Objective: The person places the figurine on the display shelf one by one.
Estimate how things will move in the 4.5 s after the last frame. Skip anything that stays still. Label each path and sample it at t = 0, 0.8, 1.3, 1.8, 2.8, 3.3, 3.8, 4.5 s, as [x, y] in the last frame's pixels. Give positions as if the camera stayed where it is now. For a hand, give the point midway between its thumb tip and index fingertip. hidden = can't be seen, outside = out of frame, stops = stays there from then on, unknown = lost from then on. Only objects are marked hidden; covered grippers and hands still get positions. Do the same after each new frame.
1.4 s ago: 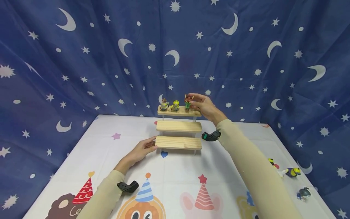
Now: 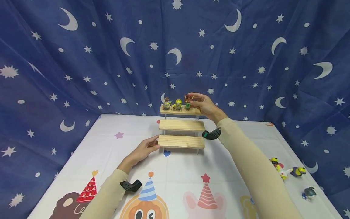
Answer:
right hand: [188, 97] [188, 98] [188, 98] [190, 97] [219, 102] [231, 116] [239, 127] [242, 142]

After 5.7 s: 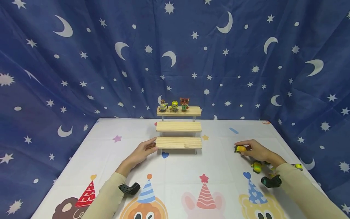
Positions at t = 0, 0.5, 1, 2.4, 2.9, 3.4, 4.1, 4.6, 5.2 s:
yellow minion figurine with orange cap: [240, 149] [238, 144] [237, 139] [224, 121] [217, 116] [211, 116] [196, 121] [188, 122] [177, 122]
right hand: [236, 149] [237, 140] [234, 134] [221, 118] [214, 113] [208, 113] [194, 117] [185, 118] [176, 119]

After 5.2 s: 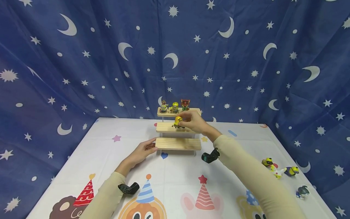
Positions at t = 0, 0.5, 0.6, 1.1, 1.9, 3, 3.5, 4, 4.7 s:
yellow minion figurine with orange cap: [178, 122] [171, 121] [169, 120] [164, 122] [162, 123] stops
right hand: [176, 120] [168, 118] [166, 118] [161, 121] [158, 122] [160, 122] [165, 121] [173, 125] [199, 135]

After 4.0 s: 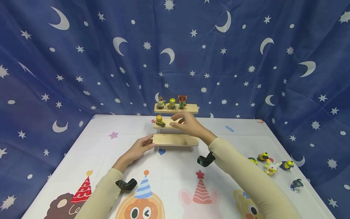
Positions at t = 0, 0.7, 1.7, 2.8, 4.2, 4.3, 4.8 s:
yellow minion figurine in green outfit: [252, 160] [252, 160] [252, 160] [251, 163] [252, 160] [251, 159] [248, 151]
right hand: [170, 121] [196, 131] [236, 147] [249, 165] [249, 161] [249, 160] [245, 150]

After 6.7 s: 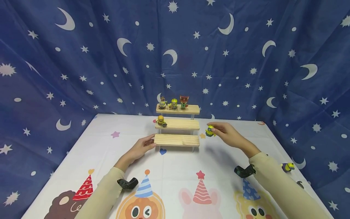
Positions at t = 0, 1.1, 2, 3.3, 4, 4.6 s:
yellow minion figurine in green outfit: [210, 131] [183, 121] [173, 120] stops
right hand: [208, 127] [182, 116] [171, 116] [171, 117] [183, 114] [193, 121]

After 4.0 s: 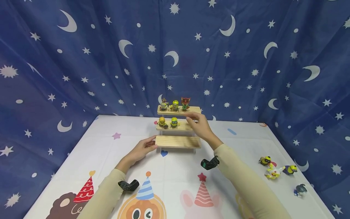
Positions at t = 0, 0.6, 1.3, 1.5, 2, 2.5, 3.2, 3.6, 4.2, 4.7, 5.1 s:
white and yellow figurine: [273, 172] [273, 172] [273, 172] [273, 172] [273, 172] [273, 172] [273, 172] [273, 172] [274, 171] [268, 166] [257, 159]
right hand: [185, 116] [194, 122] [206, 134] [211, 138] [233, 147] [258, 151] [275, 166] [275, 166] [272, 169] [267, 163] [256, 155]

